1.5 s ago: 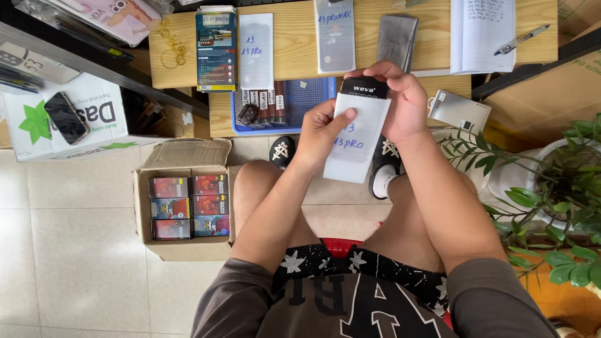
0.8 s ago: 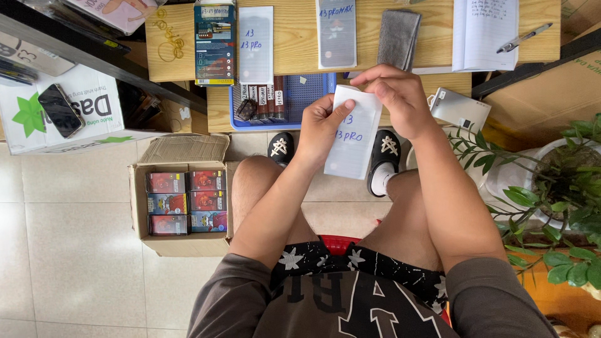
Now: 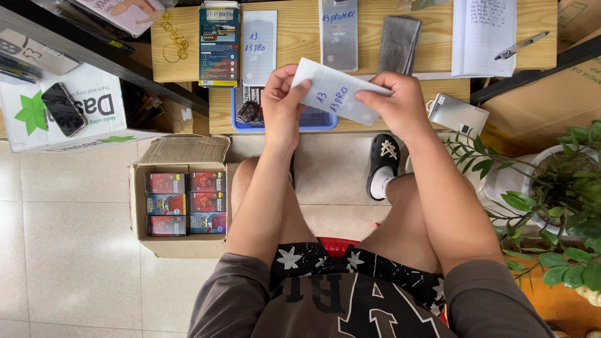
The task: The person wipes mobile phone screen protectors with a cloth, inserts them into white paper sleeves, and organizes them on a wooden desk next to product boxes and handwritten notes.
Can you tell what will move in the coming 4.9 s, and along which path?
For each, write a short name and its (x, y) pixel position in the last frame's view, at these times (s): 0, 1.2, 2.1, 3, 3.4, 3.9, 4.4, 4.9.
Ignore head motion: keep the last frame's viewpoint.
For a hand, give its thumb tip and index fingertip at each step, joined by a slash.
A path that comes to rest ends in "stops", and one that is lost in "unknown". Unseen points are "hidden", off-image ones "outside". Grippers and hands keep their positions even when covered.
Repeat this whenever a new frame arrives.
white paper sleeve marked 13 / 13 Pro: (338, 92) (353, 79) (336, 79) (347, 86) (338, 83) (343, 71) (345, 39) (338, 35)
left hand: (307, 82)/(299, 70) (345, 81)/(319, 77) (304, 80)/(281, 45) (336, 87)/(314, 80) (318, 81)/(312, 80) (315, 77)/(298, 64) (346, 115)/(343, 100) (341, 119)/(337, 104)
right hand: (360, 94)/(365, 95) (358, 79)/(389, 74) (368, 82)/(367, 75) (355, 85)/(368, 84) (372, 79)/(370, 80) (374, 75)/(372, 76) (349, 70)/(346, 59) (341, 74)/(338, 59)

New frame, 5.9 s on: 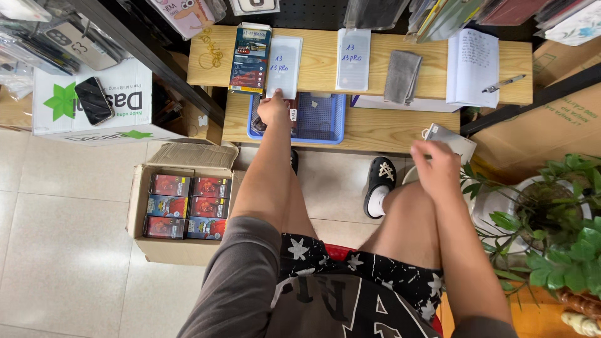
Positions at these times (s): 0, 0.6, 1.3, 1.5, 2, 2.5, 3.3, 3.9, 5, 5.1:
white paper sleeve marked 13 / 13 Pro: (284, 68) (310, 113) (368, 173) (368, 175) (353, 189) (345, 188) (354, 201) (369, 224) (349, 206) (350, 204)
black Weva screen protector: hidden hidden hidden hidden hidden hidden (364, 157) (406, 165) (352, 192) (352, 191)
left hand: (280, 90)/(275, 99) (301, 148)/(300, 138) (298, 212)/(300, 188) (298, 194)/(289, 160) (342, 166)/(364, 158) (326, 169)/(358, 178) (344, 178)/(366, 186) (358, 228)/(380, 208) (341, 169)/(369, 185) (341, 169)/(369, 185)
right hand: (410, 147)/(413, 143) (383, 253)/(398, 228) (359, 191)/(353, 189) (356, 193)/(351, 194) (347, 200)/(344, 214) (340, 203)/(339, 206) (369, 154)/(365, 151) (454, 138)/(417, 125) (381, 151)/(350, 146) (383, 150)/(352, 144)

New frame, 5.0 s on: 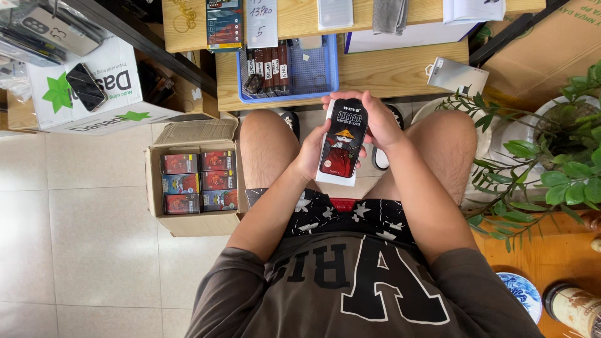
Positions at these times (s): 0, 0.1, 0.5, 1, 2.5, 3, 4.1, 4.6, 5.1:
white paper sleeve marked 13 / 13 Pro: (338, 150) (339, 148) (336, 142) (343, 143) (316, 134) (339, 153) (334, 146) (321, 133) (300, 122)
black Weva screen protector: (344, 138) (344, 137) (339, 136) (345, 139) (325, 129) (343, 148) (337, 141) (321, 129) (302, 117)
left hand: (329, 115)/(361, 128) (329, 115)/(361, 128) (319, 114)/(357, 126) (328, 126)/(353, 125) (306, 113)/(336, 113) (331, 123)/(352, 128) (319, 118)/(350, 125) (302, 110)/(341, 111) (278, 101)/(316, 98)
right hand: (367, 88)/(336, 90) (369, 86)/(338, 87) (371, 131)/(370, 93) (356, 147)/(349, 110) (322, 197)/(305, 170) (342, 156)/(329, 125) (359, 150)/(357, 105) (352, 170)/(333, 134) (343, 192)/(322, 158)

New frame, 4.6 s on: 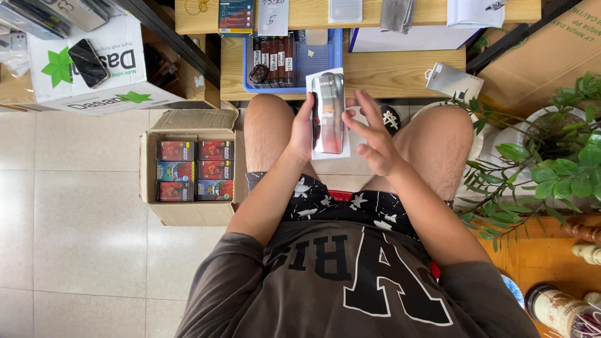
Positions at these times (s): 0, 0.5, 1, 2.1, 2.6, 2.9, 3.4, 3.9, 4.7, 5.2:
white paper sleeve marked 13 / 13 Pro: (329, 116) (308, 106) (315, 109) (312, 112) (338, 124) (347, 126) (353, 130) (357, 126) (338, 120) (332, 122)
black Weva screen protector: (329, 113) (310, 100) (317, 105) (324, 109) (351, 124) (358, 126) (362, 134) (365, 133) (390, 121) (394, 120)
left hand: (312, 92)/(349, 97) (289, 83)/(325, 83) (291, 83)/(329, 78) (311, 92)/(320, 82) (342, 109)/(345, 84) (362, 135)/(346, 82) (364, 152)/(359, 96) (367, 156)/(359, 96) (350, 121)/(343, 93) (332, 107)/(337, 93)
right hand: (358, 150)/(342, 115) (349, 171)/(329, 139) (337, 177)/(321, 145) (332, 183)/(318, 152) (362, 145)/(342, 122) (373, 137)/(351, 116) (374, 134)/(370, 102) (378, 123)/(376, 91) (420, 100)/(387, 82) (428, 96)/(390, 79)

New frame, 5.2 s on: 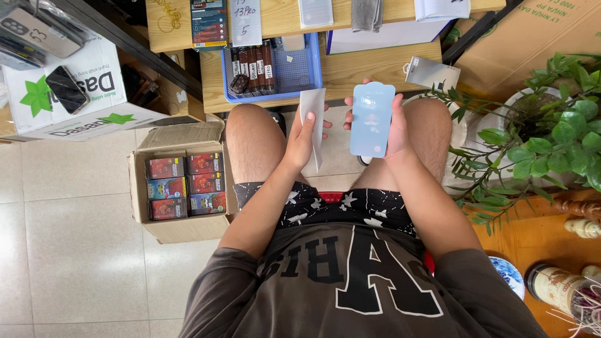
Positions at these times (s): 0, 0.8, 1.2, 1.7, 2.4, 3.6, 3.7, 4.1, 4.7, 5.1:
white paper sleeve marked 13 / 13 Pro: (313, 128) (314, 128) (314, 128) (315, 129) (313, 136) (336, 152) stops
black Weva screen protector: (372, 120) (374, 120) (374, 119) (370, 118) (324, 111) (347, 132) stops
left hand: (310, 113)/(315, 99) (306, 113)/(315, 101) (306, 113)/(316, 102) (310, 115)/(318, 105) (308, 107)/(325, 109) (331, 120)/(355, 124) (332, 122)/(352, 125) (333, 126)/(358, 128) stops
right hand: (401, 94)/(364, 81) (405, 94)/(367, 82) (406, 93)/(366, 83) (400, 91)/(356, 88) (346, 82)/(341, 68) (371, 101)/(343, 92) (371, 102)/(343, 92) (371, 104)/(344, 94) (370, 109)/(345, 96) (372, 109)/(346, 96)

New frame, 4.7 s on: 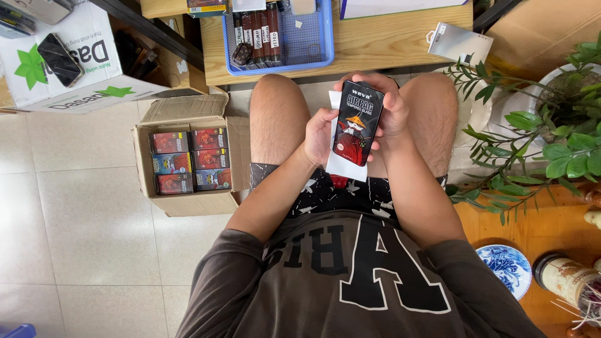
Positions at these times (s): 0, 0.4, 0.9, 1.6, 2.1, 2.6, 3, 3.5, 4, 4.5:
white paper sleeve marked 13 / 13 Pro: (345, 145) (344, 145) (341, 146) (333, 130) (328, 128) (335, 148) (344, 122) (352, 155) (337, 136) (341, 122)
black Weva screen protector: (358, 124) (357, 123) (354, 122) (341, 115) (345, 122) (348, 131) (425, 81) (385, 96) (340, 93) (350, 74)
left hand: (338, 113)/(372, 116) (339, 114)/(371, 115) (335, 109)/(370, 117) (323, 93)/(360, 100) (335, 108)/(354, 109) (333, 104)/(367, 127) (350, 118)/(343, 127) (361, 138)/(364, 139) (341, 101)/(340, 94) (349, 115)/(345, 96)
right hand: (386, 94)/(358, 78) (388, 94)/(359, 77) (386, 86)/(354, 73) (369, 81)/(355, 69) (379, 90)/(358, 88) (382, 126)/(335, 92) (498, 63)/(433, 31) (434, 58)/(384, 39) (356, 80)/(341, 76) (367, 75)/(363, 62)

